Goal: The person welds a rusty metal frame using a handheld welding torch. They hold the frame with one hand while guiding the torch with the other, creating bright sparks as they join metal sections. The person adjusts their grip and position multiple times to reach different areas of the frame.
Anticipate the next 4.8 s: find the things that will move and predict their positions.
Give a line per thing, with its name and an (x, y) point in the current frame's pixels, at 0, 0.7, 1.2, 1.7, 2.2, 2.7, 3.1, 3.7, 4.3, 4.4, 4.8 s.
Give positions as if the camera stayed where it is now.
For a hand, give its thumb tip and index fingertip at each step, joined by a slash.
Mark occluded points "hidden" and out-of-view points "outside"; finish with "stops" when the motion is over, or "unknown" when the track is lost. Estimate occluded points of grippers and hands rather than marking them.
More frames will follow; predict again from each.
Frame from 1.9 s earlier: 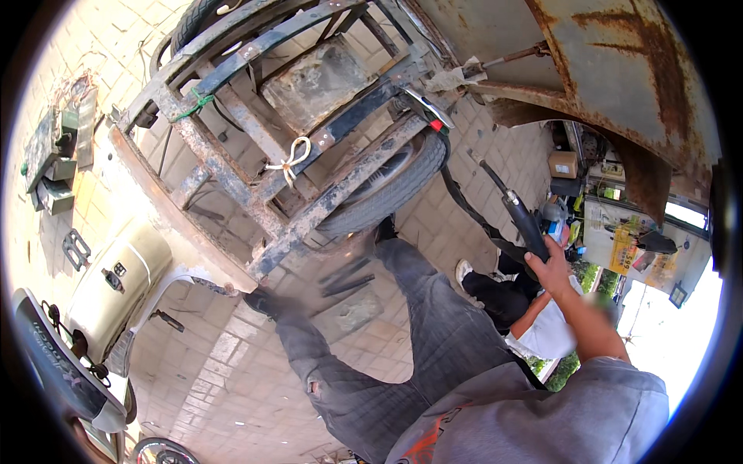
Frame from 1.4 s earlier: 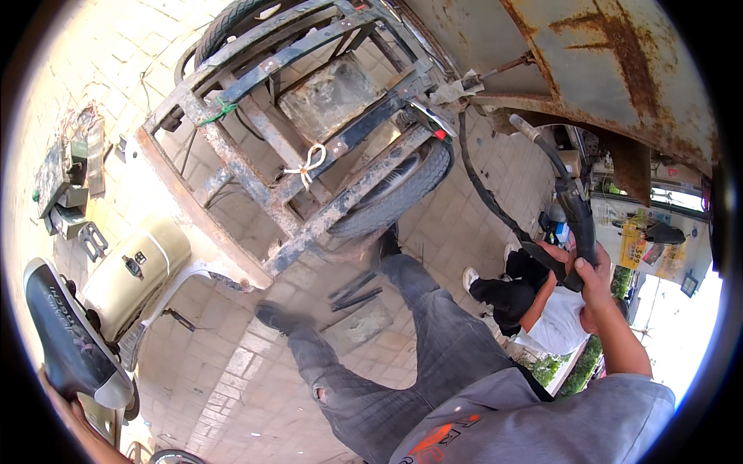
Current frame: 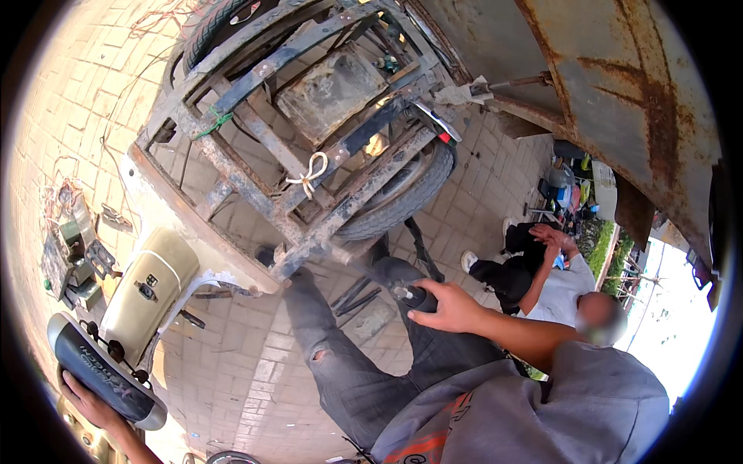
black welding torch with wrapped cable: (412, 297) (354, 133) (317, 147) (398, 139) (533, 101) (348, 121) (312, 127) stops
right hand: (415, 315)/(418, 288) (338, 144)/(340, 154) (318, 118)/(307, 135) (411, 121)/(390, 144) (523, 77)/(475, 95) (355, 86)/(337, 96) (317, 103)/(303, 115) stops

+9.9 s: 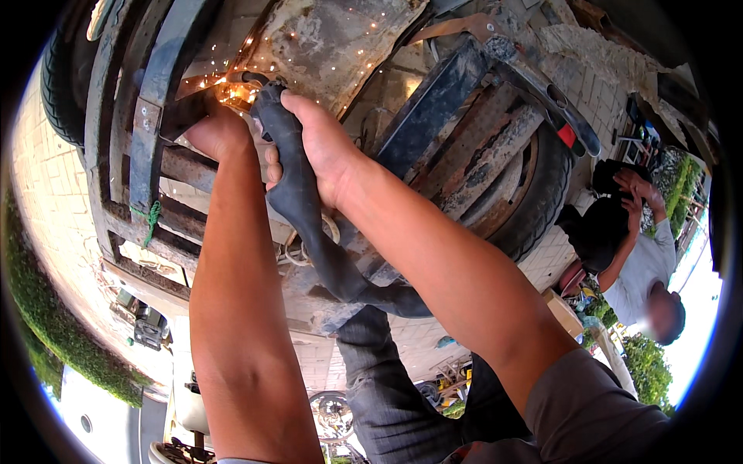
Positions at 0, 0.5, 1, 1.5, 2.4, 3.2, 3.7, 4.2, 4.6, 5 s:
black welding torch with wrapped cable: (286, 139) (284, 142) (284, 140) (290, 139) (284, 140) (284, 140) (286, 140) (288, 139) (291, 148) (298, 161)
left hand: (207, 86)/(200, 89) (209, 93)/(204, 91) (214, 81)/(211, 88) (218, 87)/(223, 95) (214, 90)/(216, 88) (205, 92)/(203, 86) (211, 90)/(204, 88) (212, 92)/(203, 89) (214, 93)/(200, 95) (238, 229)/(248, 214)
right hand: (287, 94)/(265, 130) (284, 95)/(262, 129) (284, 92)/(262, 128) (292, 93)/(268, 125) (288, 93)/(265, 129) (286, 94)/(262, 127) (293, 90)/(266, 123) (294, 92)/(267, 125) (293, 98)/(268, 134) (283, 112)/(269, 150)

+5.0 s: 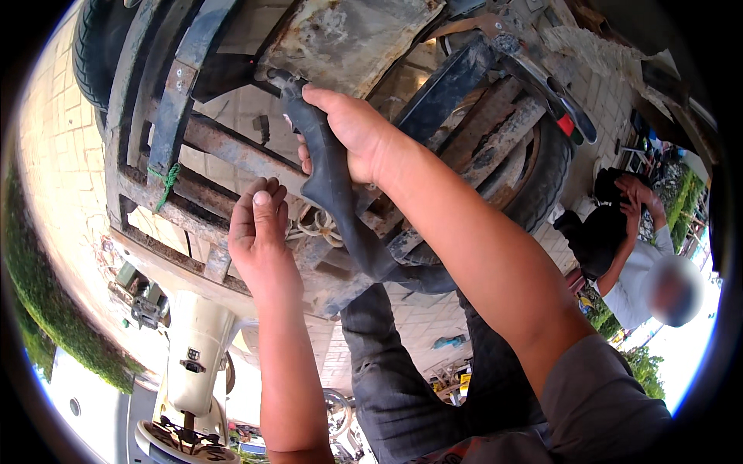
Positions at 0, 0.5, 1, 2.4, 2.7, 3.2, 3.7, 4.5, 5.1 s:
black welding torch with wrapped cable: (318, 135) (332, 134) (324, 130) stops
left hand: (257, 191)/(266, 180) (298, 222)/(284, 210) (387, 203)/(350, 190) (368, 177)/(335, 174) (368, 178)/(339, 172) (357, 175)/(338, 172) stops
right hand: (309, 89)/(292, 122) (314, 84)/(295, 111) (310, 83)/(291, 109) (300, 79)/(294, 100) stops

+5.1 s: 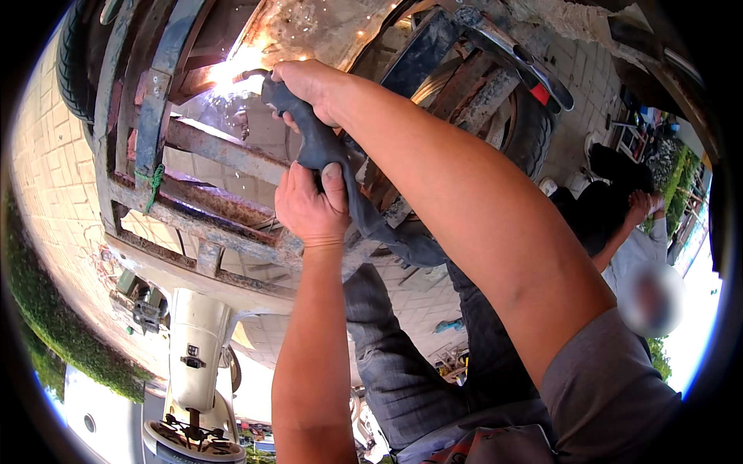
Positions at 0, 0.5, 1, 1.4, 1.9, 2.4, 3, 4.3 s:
left hand: (334, 160)/(316, 158) (332, 162)/(317, 160) (333, 161)/(317, 159) (332, 162)/(315, 160) (332, 161)/(317, 161) (331, 161)/(316, 161) (331, 162)/(316, 162) (336, 189)/(305, 175)
right hand: (272, 74)/(269, 92) (272, 74)/(268, 94) (275, 71)/(272, 89) (272, 74)/(271, 92) (272, 75)/(268, 92) (275, 73)/(269, 88) (272, 73)/(269, 92) (286, 61)/(281, 83)

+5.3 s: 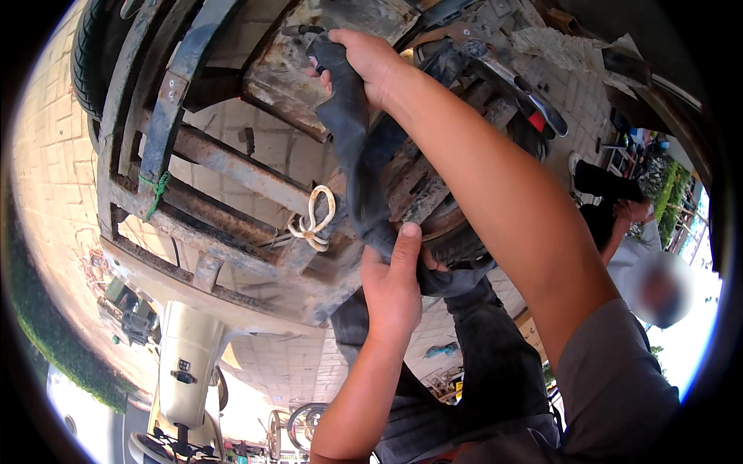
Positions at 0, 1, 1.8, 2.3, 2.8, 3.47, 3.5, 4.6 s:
black welding torch with wrapped cable: (342, 87) (329, 88) (310, 111) stops
left hand: (408, 223)/(415, 236) (420, 195)/(419, 214) (352, 160)/(340, 159) (344, 153)/(314, 164) (344, 155)/(315, 162) (343, 154)/(315, 157) (343, 155)/(315, 157) (353, 158)/(308, 159)
right hand: (332, 34)/(317, 54) (297, 45)/(286, 69) (287, 64)/(277, 86) (292, 73)/(278, 93) stops

